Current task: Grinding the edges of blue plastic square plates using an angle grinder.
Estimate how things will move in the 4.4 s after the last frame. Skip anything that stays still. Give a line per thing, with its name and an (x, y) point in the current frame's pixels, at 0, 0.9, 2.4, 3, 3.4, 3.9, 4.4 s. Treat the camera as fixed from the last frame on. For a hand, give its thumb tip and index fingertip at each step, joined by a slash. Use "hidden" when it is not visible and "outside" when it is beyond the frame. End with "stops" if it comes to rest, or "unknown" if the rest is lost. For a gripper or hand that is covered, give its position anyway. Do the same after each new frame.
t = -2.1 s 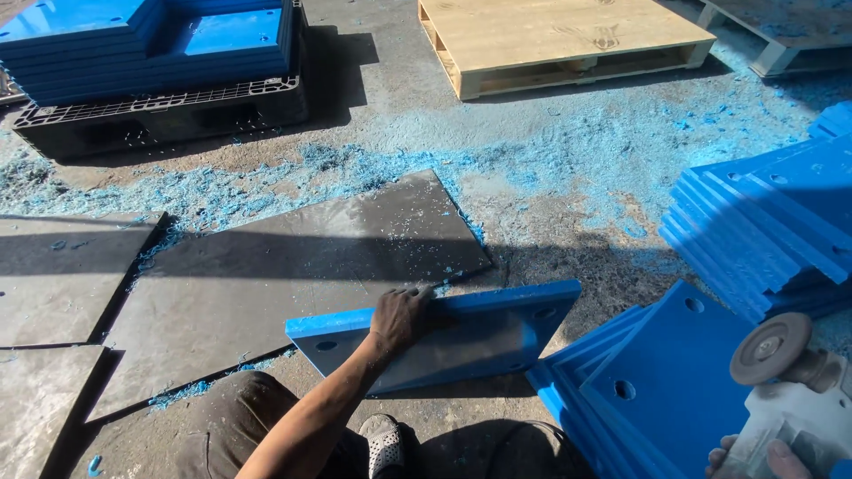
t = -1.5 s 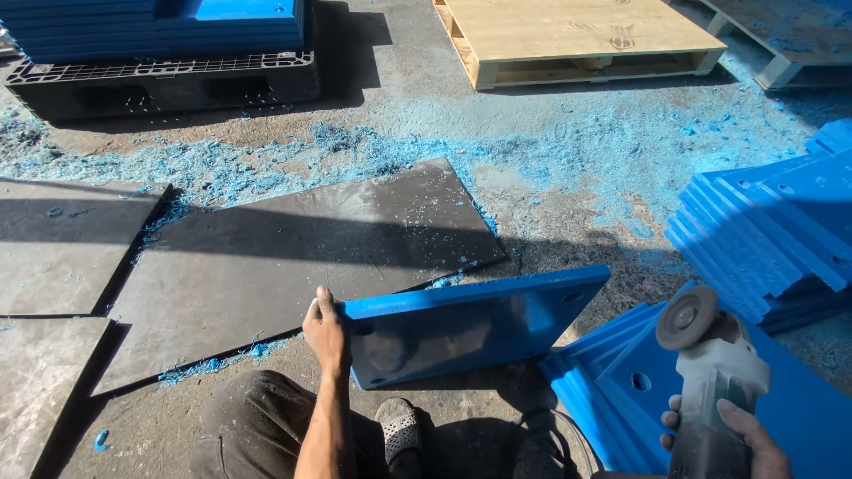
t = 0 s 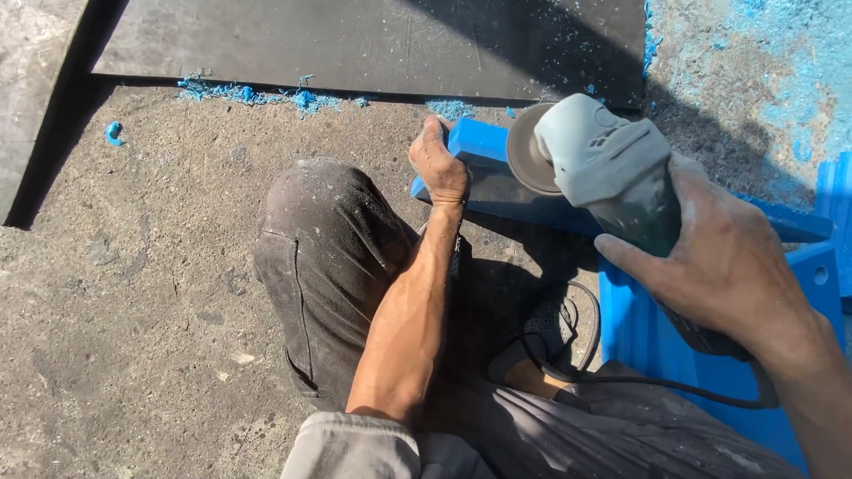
angle grinder: (628, 200) (628, 199) (592, 199) (776, 295) (730, 257) (727, 257) outside
blue plastic square plate: (586, 210) (572, 211) (666, 213) (622, 220) (601, 215) (587, 220) (597, 217)
left hand: (427, 119)/(450, 133) (429, 121)/(449, 143) (434, 122)/(457, 134) (439, 120)/(458, 140) (438, 122)/(456, 128) (419, 125)/(427, 116) (424, 137)/(419, 113)
right hand: (599, 248)/(647, 153) (603, 251)/(662, 162) (577, 255)/(644, 171) (734, 310)/(812, 279) (696, 302)/(781, 242) (696, 301)/(790, 255) (803, 328)/outside

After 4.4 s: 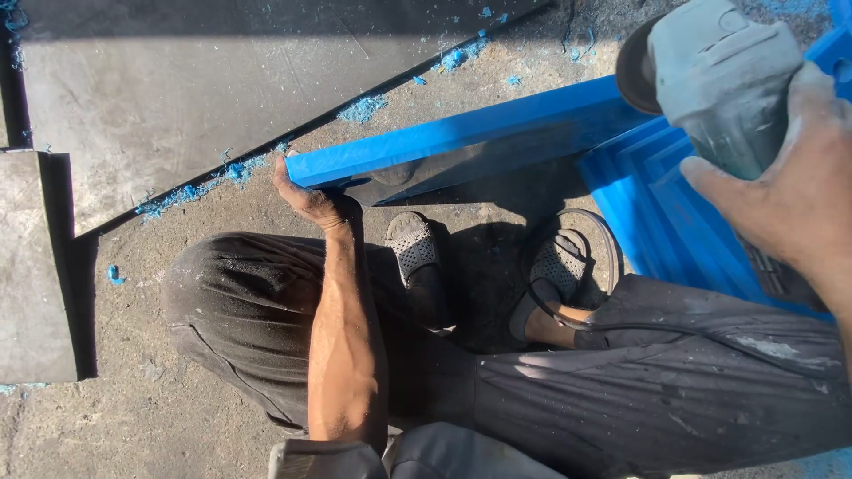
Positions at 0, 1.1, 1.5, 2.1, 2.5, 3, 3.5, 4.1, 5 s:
angle grinder: (739, 120) (601, 126) (811, 113) (834, 113) (689, 113) (705, 117) (763, 110) outside (630, 127)
blue plastic square plate: (499, 146) (487, 148) (501, 144) (510, 143) (498, 136) (485, 141) (481, 142) (487, 138) (461, 145)
left hand: (290, 181)/(284, 160) (291, 181)/(274, 158) (287, 180)/(275, 159) (290, 177)/(280, 158) (278, 175)/(275, 160) (264, 174)/(273, 152) (278, 170)/(276, 152) (274, 169)/(270, 155) (294, 171)/(277, 151)
right hand: (688, 161)/(761, 89) (595, 195)/(661, 82) (758, 139)/(835, 95) (779, 144)/outside (674, 182)/(762, 78) (689, 180)/(786, 81) (742, 163)/(845, 83) (816, 146)/outside (627, 193)/(689, 86)

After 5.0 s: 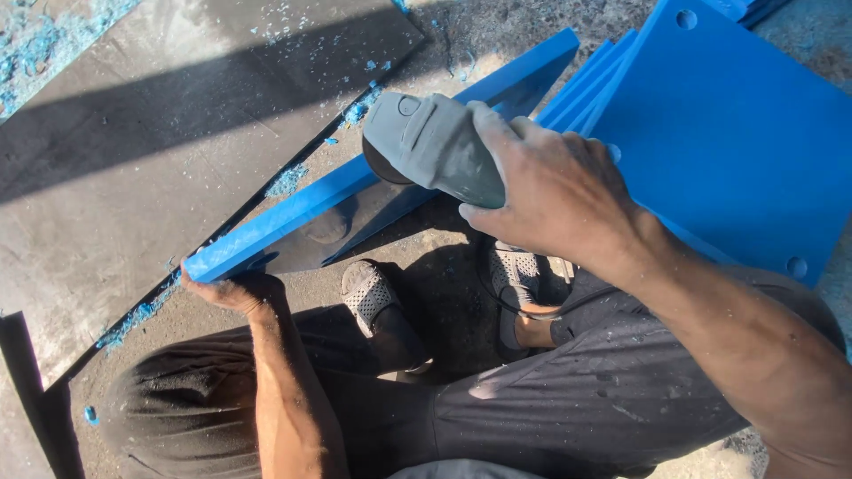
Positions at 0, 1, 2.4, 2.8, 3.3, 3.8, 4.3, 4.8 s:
angle grinder: (450, 157) (535, 60) hidden (747, 137) (733, 150) (760, 126) (758, 151) (509, 108)
blue plastic square plate: (366, 193) (403, 184) (393, 192) (353, 198) (357, 227) (392, 187) (362, 209) (299, 206)
left hand: (200, 275)/(189, 257) (223, 273)/(228, 260) (193, 291)/(216, 283) (445, 137)/(397, 94) (524, 122)/(498, 61) (434, 88)/(363, 67) (251, 235)/(218, 229) (244, 241)/(208, 211)
right hand: (472, 216)/(487, 104) (550, 121)/(528, 15) unknown

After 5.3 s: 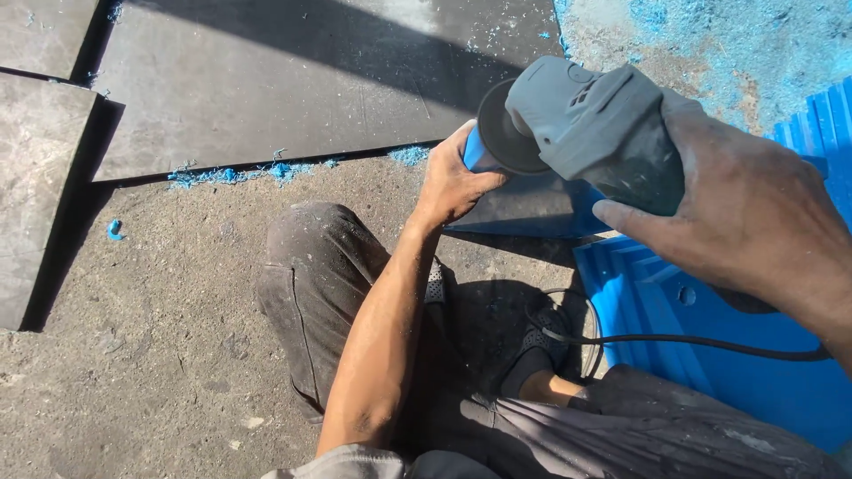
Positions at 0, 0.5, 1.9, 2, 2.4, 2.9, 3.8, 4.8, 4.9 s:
angle grinder: (623, 153) (647, 153) (747, 186) (809, 200) outside (669, 182) (662, 179) (778, 221) outside
blue plastic square plate: (559, 200) (563, 193) (586, 194) (601, 192) (611, 189) (592, 215) (584, 214) (610, 205) (610, 199)
left hand: (509, 173)/(495, 122) (509, 176)/(497, 122) (517, 182)/(512, 141) (516, 181)/(512, 143) (515, 179)/(513, 146) (514, 185)/(512, 147) (512, 189)/(510, 151) (511, 189)/(511, 163) (512, 189)/(510, 164)
right hand: (616, 220)/(664, 119) (621, 207)/(678, 108) (700, 236)/(760, 150) (745, 251)/(794, 170) (791, 263)/(838, 196) (656, 247)/(727, 151) (648, 241)/(719, 151) (754, 276)/outside (801, 274)/outside

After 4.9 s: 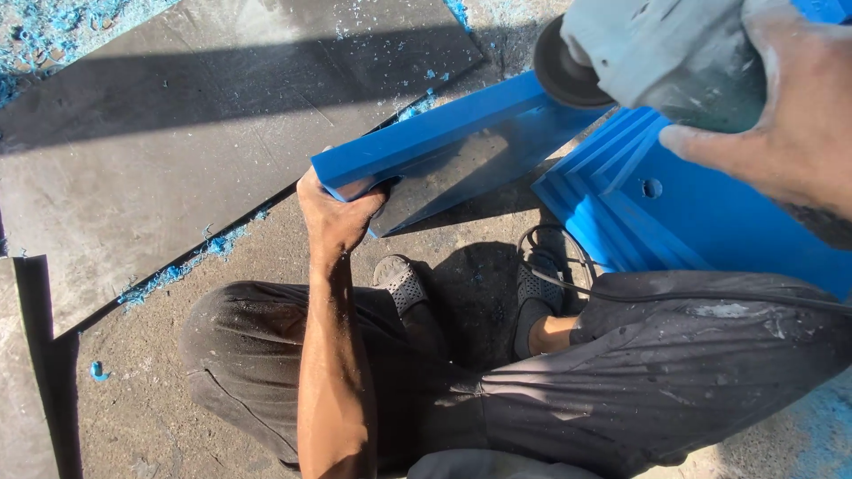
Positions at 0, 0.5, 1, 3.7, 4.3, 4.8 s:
angle grinder: (699, 67) (670, 59) (729, 56) hidden (774, 179) (772, 169)
blue plastic square plate: (477, 149) (475, 146) (472, 151) (449, 92) (506, 181) (478, 180)
left hand: (380, 191)/(365, 169) (381, 189)/(366, 167) (390, 185)/(372, 167) (365, 151)/(318, 138) (578, 125)/(542, 83) (622, 110)/(601, 52)
right hand: (671, 141)/(718, 38) (663, 133)/(721, 32) (707, 123)/(776, 29) unknown

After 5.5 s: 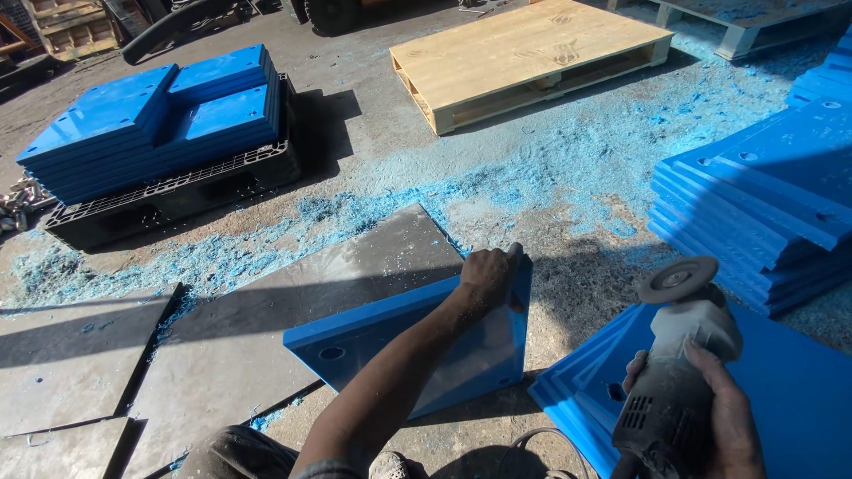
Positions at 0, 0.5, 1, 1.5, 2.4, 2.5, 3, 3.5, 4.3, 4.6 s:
angle grinder: (679, 366) (693, 371) (699, 401) (616, 377) (304, 351) (310, 350) (589, 289) (676, 301) (684, 318) (753, 338)
blue plastic square plate: (419, 346) (442, 336) (471, 330) (411, 359) (432, 309) (427, 308) (414, 333) (430, 326) (417, 347) (420, 328)
left hand: (514, 302)/(512, 254) (512, 299)/(502, 258) (410, 318)/(381, 289) (327, 387)/(298, 373) (336, 374)/(327, 351) (334, 375)/(323, 351) (323, 379)/(311, 366) (337, 370)/(307, 331) (522, 291)/(513, 253) (473, 287)/(442, 256)
right hand: (688, 346)/(648, 354) (707, 347)/(673, 349) (703, 371)/(670, 379) (614, 356)/(600, 359) (317, 388)/(317, 315) (323, 388)/(326, 316) (577, 314)/(606, 262) (645, 310)/(690, 287) (651, 341)/(714, 298) (711, 341)/(734, 325)

